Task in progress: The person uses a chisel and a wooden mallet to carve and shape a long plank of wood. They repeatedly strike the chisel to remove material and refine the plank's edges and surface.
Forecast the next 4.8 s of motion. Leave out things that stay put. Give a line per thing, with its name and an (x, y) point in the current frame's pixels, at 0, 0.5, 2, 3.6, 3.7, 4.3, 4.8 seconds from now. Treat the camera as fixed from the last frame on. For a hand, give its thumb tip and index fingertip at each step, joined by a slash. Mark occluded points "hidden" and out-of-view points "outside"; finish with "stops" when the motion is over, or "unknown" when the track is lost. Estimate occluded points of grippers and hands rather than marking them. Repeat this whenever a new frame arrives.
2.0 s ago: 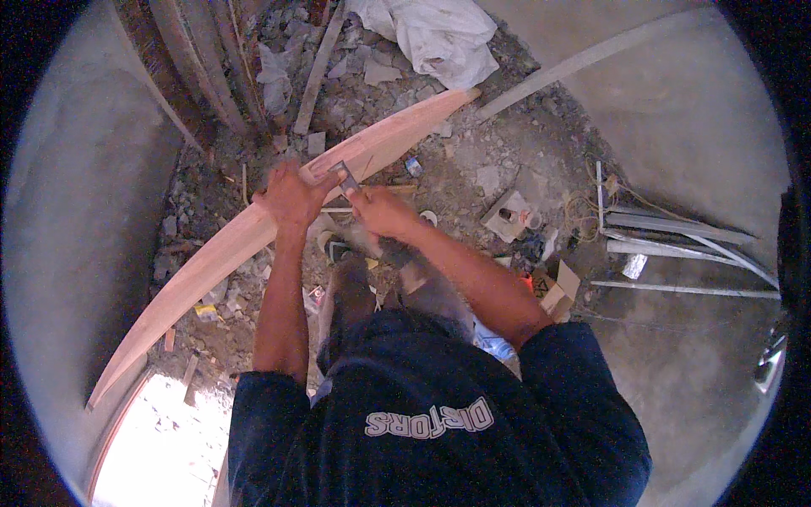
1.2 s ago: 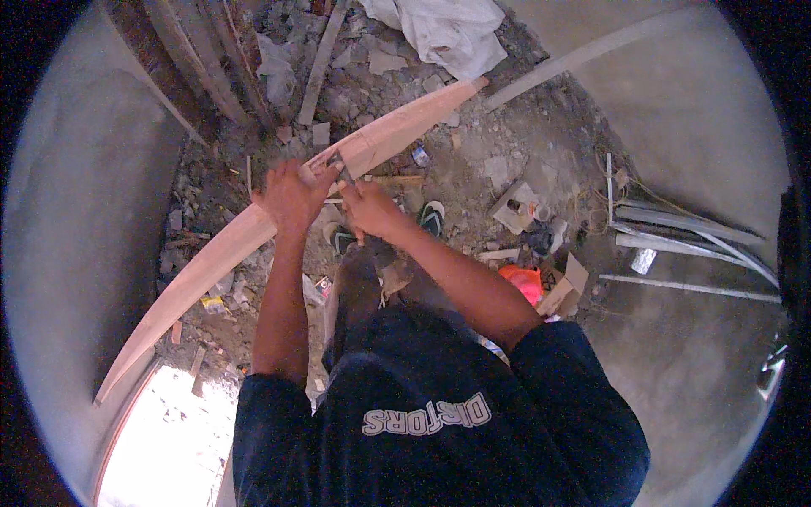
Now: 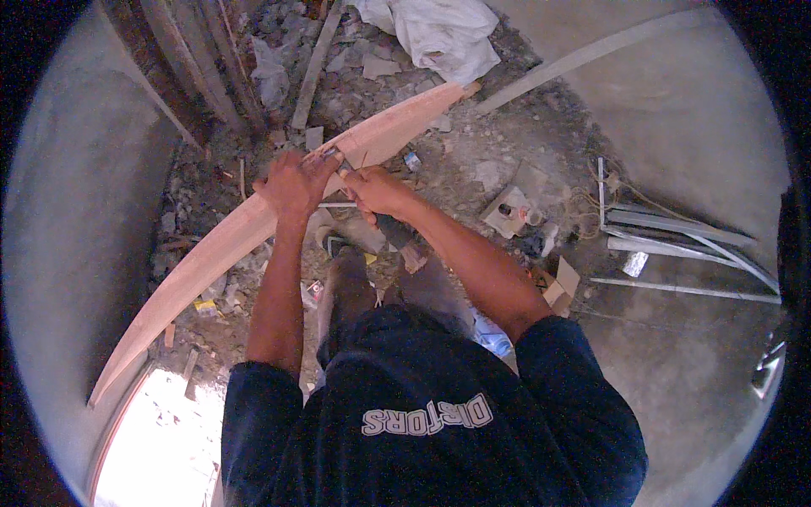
metal chisel with dark-wrapped handle: (373, 205) (373, 220) (379, 217) (380, 221) (384, 220) (383, 193) (348, 213)
long light wooden plank: (269, 215) (268, 217) (272, 214) (260, 227) (261, 228) (239, 238) (232, 241)
left hand: (335, 164)/(303, 163) (346, 172)/(310, 166) (355, 170)/(309, 157) (343, 182)/(306, 154) (339, 187)/(302, 152) (265, 227)/(242, 207) (265, 219)/(242, 208)
right hand: (340, 175)/(354, 198) (347, 183)/(356, 209) (353, 186)/(363, 206) (363, 185)/(368, 189) (367, 189)/(372, 187) (367, 173)/(378, 164) (328, 193)/(337, 182)

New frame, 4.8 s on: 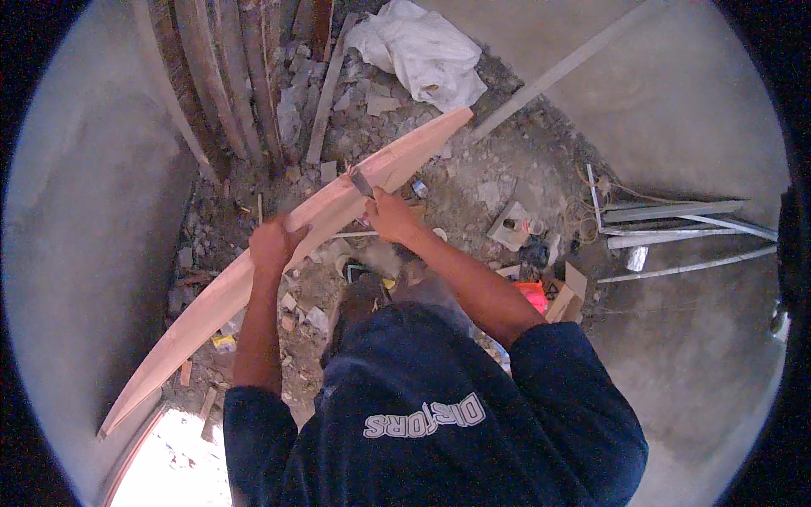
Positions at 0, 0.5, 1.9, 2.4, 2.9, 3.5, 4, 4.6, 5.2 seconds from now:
metal chisel with dark-wrapped handle: (385, 219) (396, 229) (386, 221) (386, 221) (385, 220) (383, 214) (395, 211) (402, 215) (391, 225)
left hand: (309, 229)/(284, 221) (337, 222)/(304, 208) (355, 193)/(315, 189) (355, 193)/(315, 190) (354, 193)/(314, 191) (357, 191)/(315, 189) (344, 176)/(337, 179) (349, 179)/(337, 177) (351, 203)/(322, 183)
right hand: (368, 201)/(373, 193) (377, 203)/(382, 222) (358, 193)/(370, 211) (356, 196)/(368, 210) (357, 197)/(368, 211) (360, 195)/(371, 199) (379, 186)/(383, 192) (390, 188)/(389, 205) (375, 201)/(376, 213)

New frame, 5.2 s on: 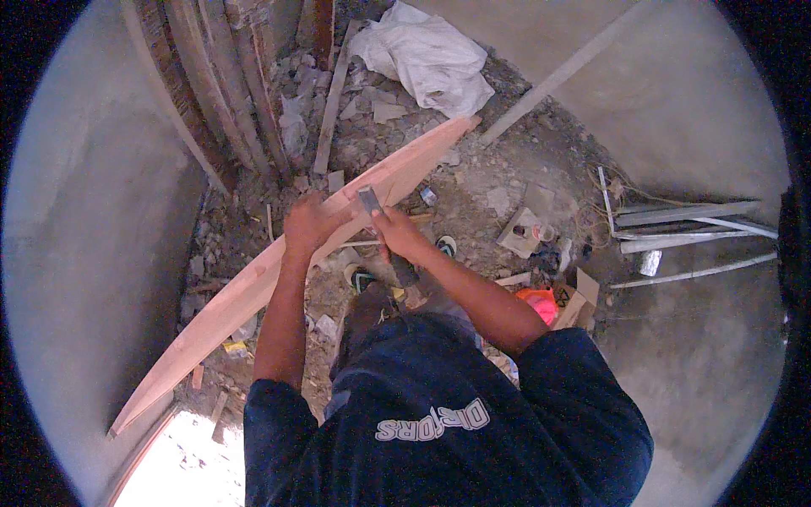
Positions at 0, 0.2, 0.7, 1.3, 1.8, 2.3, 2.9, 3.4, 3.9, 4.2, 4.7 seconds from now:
metal chisel with dark-wrapped handle: (389, 238) (386, 241) (386, 235) (378, 227) (427, 218) (416, 218) (409, 214) (411, 216) (431, 191) (460, 190) (442, 195)
long light wooden plank: (281, 259) (282, 260) (278, 262) (276, 263) (278, 261) (289, 253) (302, 243) (306, 242) (297, 247) (283, 256) (295, 251)
left hand: (349, 216)/(321, 196) (351, 229)/(322, 205) (355, 217)/(323, 207) (351, 208)/(323, 206) (359, 213)/(326, 203) (381, 195)/(347, 182) (377, 185)/(347, 184) (376, 185)/(346, 183) (376, 194)/(350, 180) (355, 191)/(342, 190) (341, 196)/(314, 194)
right hand: (372, 215)/(374, 226) (359, 222)/(363, 233) (365, 221)/(372, 212) (355, 219)/(366, 215) (407, 197)/(415, 194) (394, 195)/(397, 203) (379, 184)/(392, 203) (384, 188)/(394, 203) (405, 174)/(415, 178) (435, 172)/(440, 169) (414, 187)/(420, 193)

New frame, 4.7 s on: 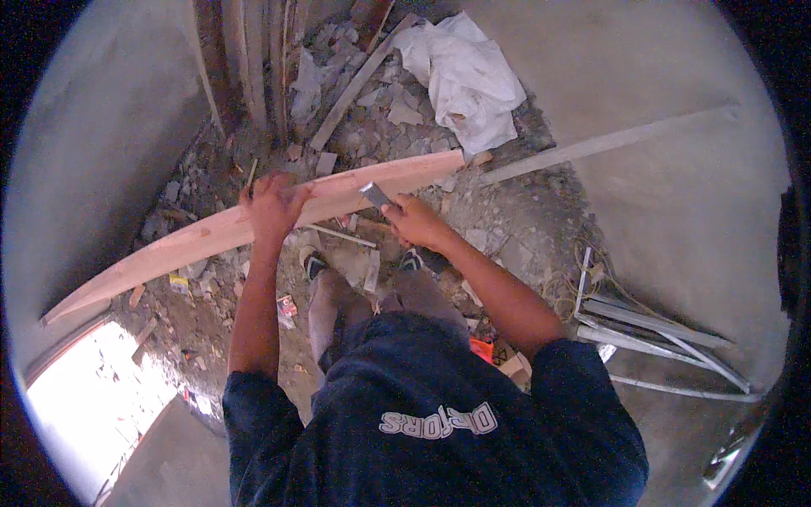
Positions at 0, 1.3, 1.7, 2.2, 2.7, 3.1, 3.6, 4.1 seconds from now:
metal chisel with dark-wrapped handle: (405, 226) (305, 224) (303, 221) (296, 219) (314, 210) (292, 219) (303, 211) (313, 206)
long light wooden plank: (246, 224) (287, 214) (288, 212) (282, 218) stops
left hand: (308, 189)/(285, 176) (287, 204)/(286, 174) (286, 209)/(298, 176) (271, 208)/(286, 182) stops
right hand: (381, 207)/(386, 215) (306, 224)/(319, 208) (300, 218)/(320, 209) (290, 214)/(317, 201) (310, 204)/(329, 197) (286, 215)/(312, 205) (301, 206)/(326, 196) (306, 202)/(335, 192)

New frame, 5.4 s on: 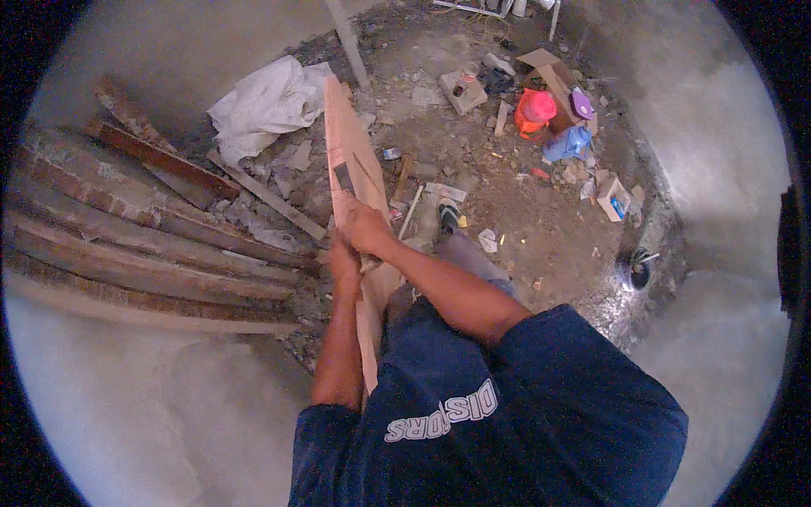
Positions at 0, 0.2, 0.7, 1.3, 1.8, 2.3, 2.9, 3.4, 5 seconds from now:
metal chisel with dark-wrapped handle: (354, 212) (363, 199) (358, 200) (355, 200) (362, 194) (360, 201) (358, 204) (445, 195) (391, 146)
long light wooden plank: (367, 245) (373, 244) (373, 243) (370, 248) (374, 242) (371, 244) (371, 247) (366, 207) (369, 267)
left hand: (352, 247)/(332, 231) (361, 245)/(340, 227) (359, 241)/(344, 228) (358, 252)/(335, 228) (366, 247)/(342, 227) (362, 249)/(341, 229) (359, 242)/(341, 233) (359, 169)/(332, 173) (363, 157)/(342, 194)
right hand: (346, 225)/(347, 209) (352, 205)/(353, 187) (350, 211)/(349, 204) (345, 203)/(343, 182) (353, 205)/(344, 190) (352, 202)/(348, 181) (349, 204)/(347, 188) (431, 180)/(436, 181) (383, 150)/(362, 144)

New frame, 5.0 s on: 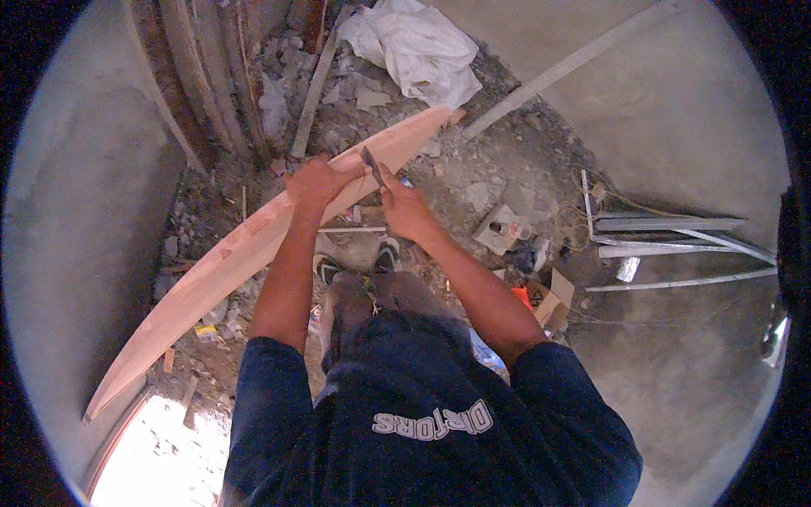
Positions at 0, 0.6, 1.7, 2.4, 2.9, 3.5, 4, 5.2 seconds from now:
metal chisel with dark-wrapped handle: (392, 198) (395, 181) (383, 196) (373, 220) (364, 227) (364, 228) (362, 227) (348, 223)
left hand: (367, 175)/(324, 167) (367, 166)/(324, 167) (296, 216)/(273, 203) (297, 210)/(274, 202) (303, 211)/(278, 202) (334, 194)/(293, 183) (333, 194)/(295, 180) (326, 188)/(292, 180)
right hand: (384, 192)/(383, 166) (389, 185)/(382, 153) (371, 188)/(370, 161) (364, 202)/(362, 200) (353, 206)/(350, 208) (347, 207)/(347, 205) (348, 205)/(348, 200) (332, 197)/(335, 201)

